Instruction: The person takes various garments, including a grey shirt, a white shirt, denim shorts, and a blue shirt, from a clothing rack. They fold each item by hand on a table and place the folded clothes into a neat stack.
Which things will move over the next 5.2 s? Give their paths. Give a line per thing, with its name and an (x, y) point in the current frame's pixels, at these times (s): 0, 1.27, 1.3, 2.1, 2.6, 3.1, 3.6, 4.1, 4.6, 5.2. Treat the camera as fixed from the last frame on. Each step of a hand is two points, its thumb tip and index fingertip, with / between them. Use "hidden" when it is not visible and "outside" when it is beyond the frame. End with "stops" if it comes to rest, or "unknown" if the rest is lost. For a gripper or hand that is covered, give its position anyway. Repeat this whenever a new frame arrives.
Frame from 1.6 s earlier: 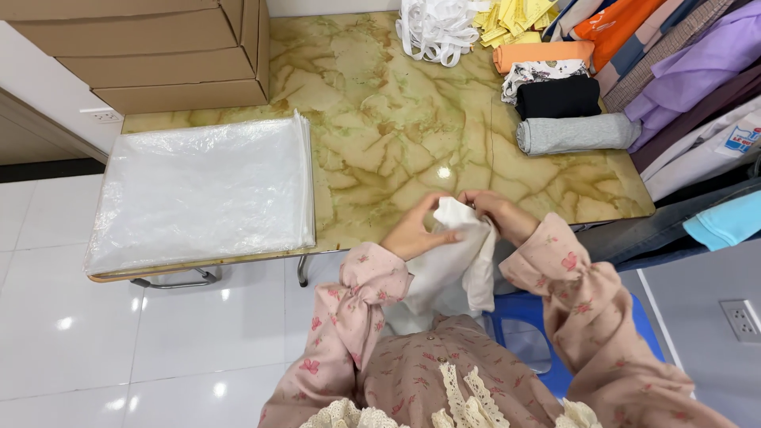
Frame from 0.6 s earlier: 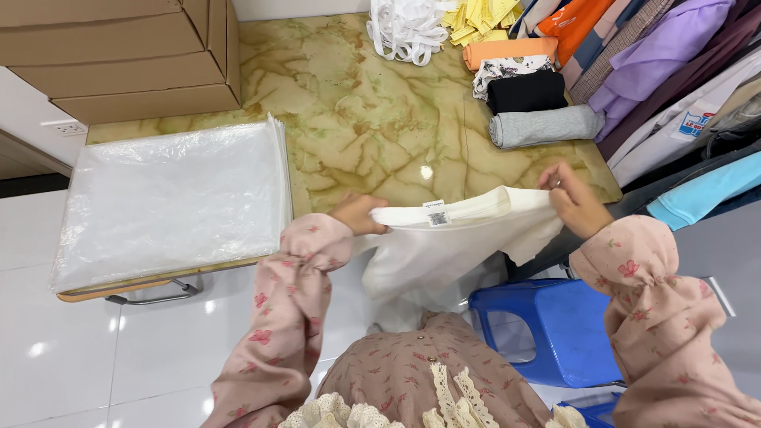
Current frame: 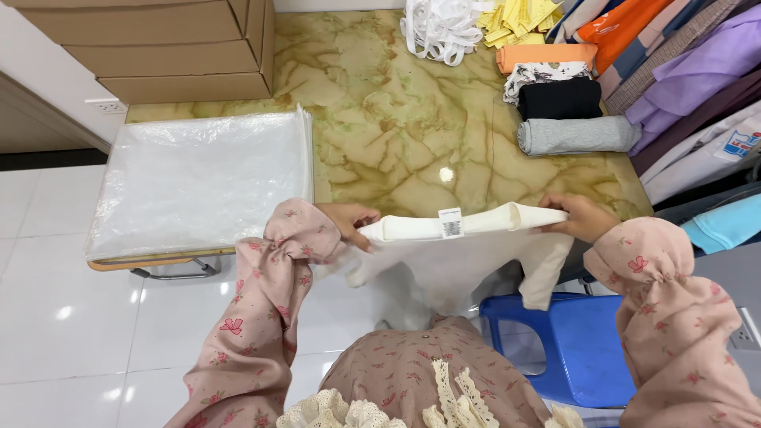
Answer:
white T-shirt: (449, 256) (426, 244) (426, 244) (448, 222) (453, 257) (456, 262) (436, 259) (406, 245) (430, 247) (426, 236)
left hand: (374, 238)/(375, 231) (352, 206)/(337, 199) (353, 206)/(338, 200) (398, 184)/(395, 187) (462, 192)/(468, 214) (449, 229)/(440, 166) (456, 211)/(435, 214) (427, 198)/(419, 192) (432, 214)/(433, 205) (407, 202)/(390, 176)
right hand: (537, 231)/(536, 212) (540, 199)/(544, 212) (541, 201)/(548, 216) (504, 198)/(506, 198) (452, 225)/(455, 226) (466, 239)/(451, 217) (473, 236)/(493, 213) (443, 221)/(446, 221) (480, 218)/(482, 220) (485, 222)/(485, 227)

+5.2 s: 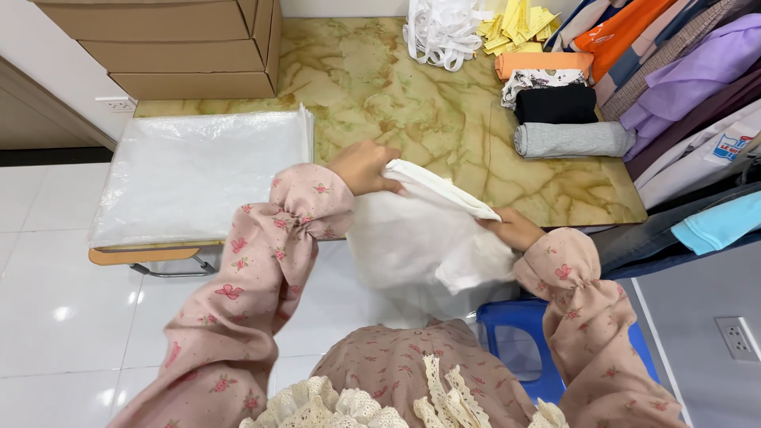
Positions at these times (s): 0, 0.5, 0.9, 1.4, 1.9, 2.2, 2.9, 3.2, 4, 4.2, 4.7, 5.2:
white T-shirt: (422, 232) (420, 211) (418, 205) (417, 179) (418, 156) (415, 164) (414, 183) (414, 181) (414, 181) (413, 183) (426, 179) (426, 187)
left hand: (404, 196)/(389, 171) (360, 172)/(365, 154) (364, 159)/(369, 141) (386, 105)/(388, 94) (399, 79)/(398, 62) (386, 131)/(389, 115) (378, 143)/(378, 123) (379, 146)/(381, 138) (390, 147)/(388, 127) (393, 158)/(393, 132) (398, 169)/(408, 140) (405, 176)/(401, 152)
right hand: (481, 221)/(481, 226) (483, 186)/(463, 177) (470, 174)/(454, 167) (485, 144)/(468, 137) (463, 102)/(469, 99) (454, 118)/(458, 106) (451, 135)/(456, 127) (453, 141)/(461, 129) (445, 143)/(447, 124) (439, 153)/(444, 132) (455, 158)/(458, 142) (447, 170)/(440, 147)

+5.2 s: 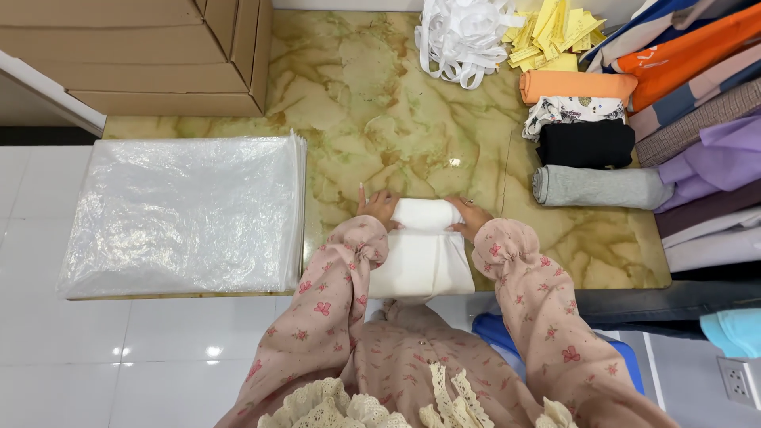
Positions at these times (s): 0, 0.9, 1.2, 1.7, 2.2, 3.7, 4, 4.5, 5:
white T-shirt: (424, 244) (427, 252) (433, 256) (425, 258) (426, 253) (439, 246) (435, 246) (435, 255) (425, 242)
left hand: (402, 226)/(399, 197) (407, 235)/(399, 209) (401, 227)/(400, 222) (414, 240)/(402, 216) (412, 214)/(408, 212) (404, 221)/(402, 202) (424, 231)/(403, 204) (411, 240)/(417, 208) (409, 242)/(391, 201)
right hand: (450, 229)/(444, 200) (452, 220)/(443, 205) (455, 245)/(442, 209) (438, 234)/(430, 210) (449, 241)/(440, 203) (465, 225)/(477, 180) (457, 219)/(444, 188) (467, 239)/(458, 206) (454, 232)/(455, 208)

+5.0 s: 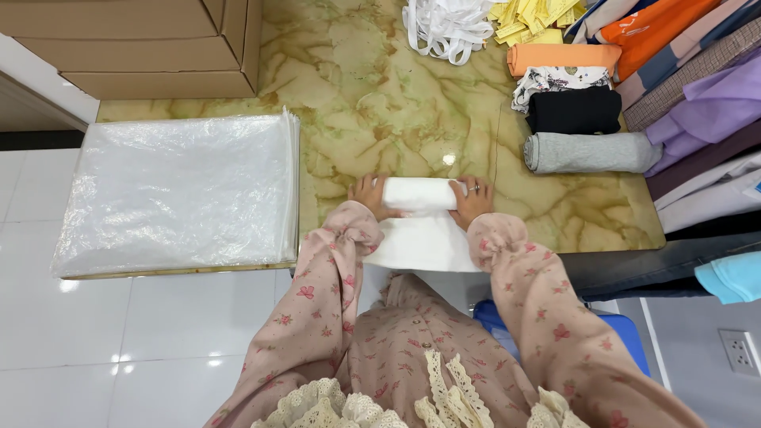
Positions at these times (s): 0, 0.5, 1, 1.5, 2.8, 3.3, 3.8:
white T-shirt: (421, 216) (418, 223) (417, 223) (407, 233) (600, 188) (588, 175) (588, 174)
left hand: (406, 215)/(386, 177) (380, 223)/(388, 195) (379, 228)/(378, 198) (373, 239)/(350, 202) (567, 194)/(556, 168) (578, 202)/(589, 163) (582, 201)/(582, 166)
right hand: (449, 207)/(449, 181) (439, 229)/(445, 187) (440, 243)/(437, 218) (451, 251)/(443, 217) (606, 202)/(611, 181) (597, 166)/(627, 154) (601, 171)/(631, 155)

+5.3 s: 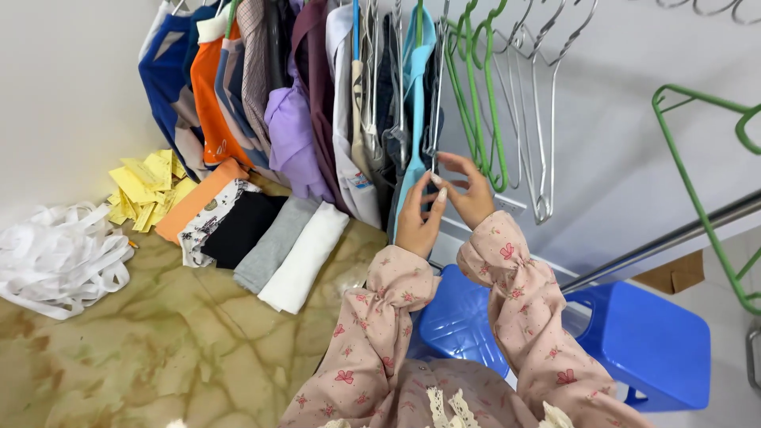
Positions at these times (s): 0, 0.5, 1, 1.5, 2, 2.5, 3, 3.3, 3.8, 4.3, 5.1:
blue denim jeans: (433, 149) (450, 207) (467, 219) (466, 232) (467, 244) (463, 274) (437, 302) (425, 349) outside outside outside
left hand: (442, 195)/(430, 173) (448, 204)/(434, 188) (455, 196)/(452, 187) (454, 176)/(453, 158) (476, 159)/(471, 173) (445, 183)/(454, 191) (420, 231)/(420, 224) (423, 327)/(405, 281) outside/(275, 383) outside outside
right hand: (431, 179)/(440, 153) (439, 188)/(453, 166) (461, 179)/(480, 180) (473, 179)/(483, 183) (485, 182)/(485, 185) (465, 202)/(472, 189) (431, 250)/(436, 246) (411, 288)/(407, 278) (355, 362)/(364, 362) outside/(315, 427) outside

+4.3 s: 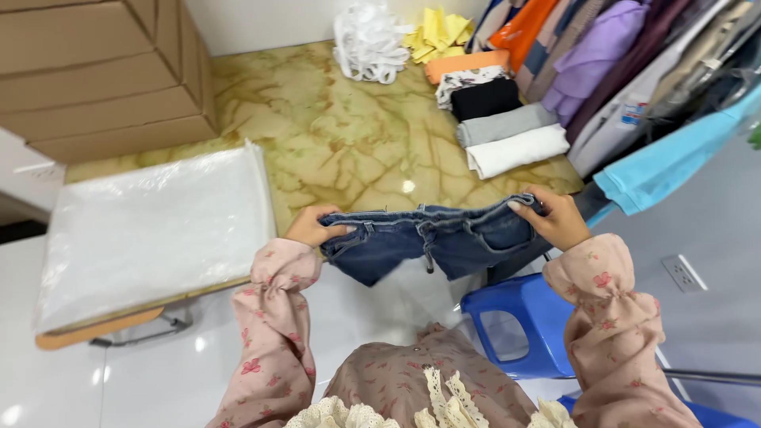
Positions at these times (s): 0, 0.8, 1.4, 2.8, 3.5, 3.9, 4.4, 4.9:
blue denim jeans: (428, 240) (371, 233) (408, 258) (406, 232) (382, 160) (384, 146) (376, 154) (378, 168)
left hand: (350, 230)/(346, 219) (388, 217)/(377, 222) (391, 213)/(409, 210) (388, 215)/(381, 199) (365, 113)/(359, 107) (357, 100)/(344, 81) (331, 93)/(343, 100) (363, 151)/(354, 138)
right hand: (514, 201)/(518, 202) (399, 219)/(401, 221) (425, 224)/(433, 195) (443, 183)/(467, 166) (402, 111)/(407, 102) (393, 81)/(397, 69) (398, 103)/(385, 104) (385, 141)/(369, 116)

